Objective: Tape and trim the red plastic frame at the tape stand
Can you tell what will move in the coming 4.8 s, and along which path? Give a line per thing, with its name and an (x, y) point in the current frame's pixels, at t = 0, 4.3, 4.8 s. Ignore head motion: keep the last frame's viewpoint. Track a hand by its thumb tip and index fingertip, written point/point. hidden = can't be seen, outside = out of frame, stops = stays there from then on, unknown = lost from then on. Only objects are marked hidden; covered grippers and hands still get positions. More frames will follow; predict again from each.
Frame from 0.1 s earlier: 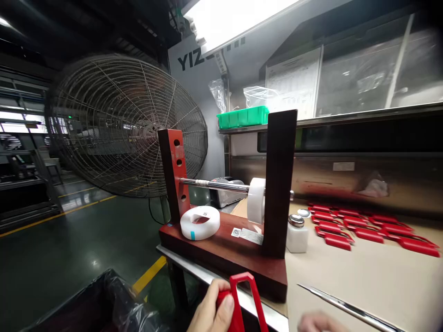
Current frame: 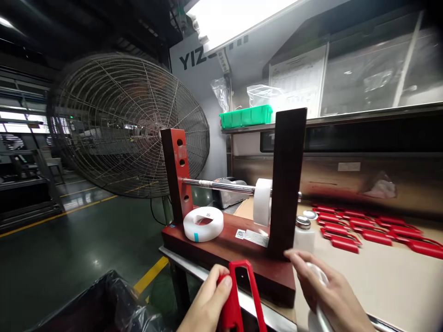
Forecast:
red plastic frame: (239, 299) (256, 258) (254, 258)
long metal trimming knife: (379, 323) hidden (282, 232)
left hand: (232, 270)/(234, 285) (255, 227)/(246, 243) (253, 227)/(244, 244)

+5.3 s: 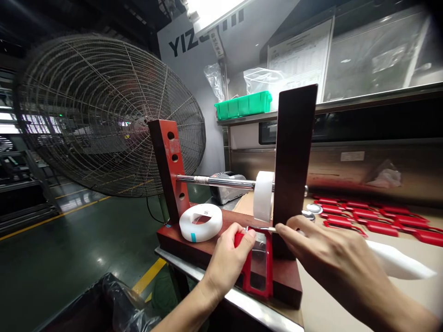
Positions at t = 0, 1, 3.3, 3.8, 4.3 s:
red plastic frame: (256, 263) (257, 270) outside (255, 298) (244, 258)
long metal trimming knife: (282, 231) (302, 249) (392, 320) stops
white cloth: (395, 261) (423, 287) hidden hidden (308, 291)
left hand: (255, 227)/(245, 245) (257, 237)/(247, 254) outside/(279, 313) (245, 261)/(236, 250) (233, 236)/(239, 233)
right hand: (305, 236)/(284, 238) (325, 258)/(298, 249) unknown

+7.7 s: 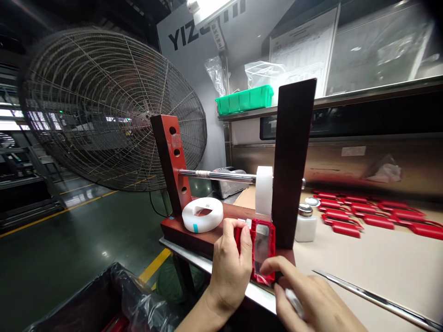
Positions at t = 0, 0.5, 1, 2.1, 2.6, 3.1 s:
long metal trimming knife: (374, 299) (374, 299) (374, 299) (374, 299) (354, 292) hidden
white cloth: hidden hidden (291, 306) (312, 288) hidden hidden
left hand: (243, 228)/(246, 233) (244, 227)/(247, 234) (244, 228)/(247, 234) (241, 224)/(245, 226) (255, 224)/(245, 232) (255, 222)/(242, 233)

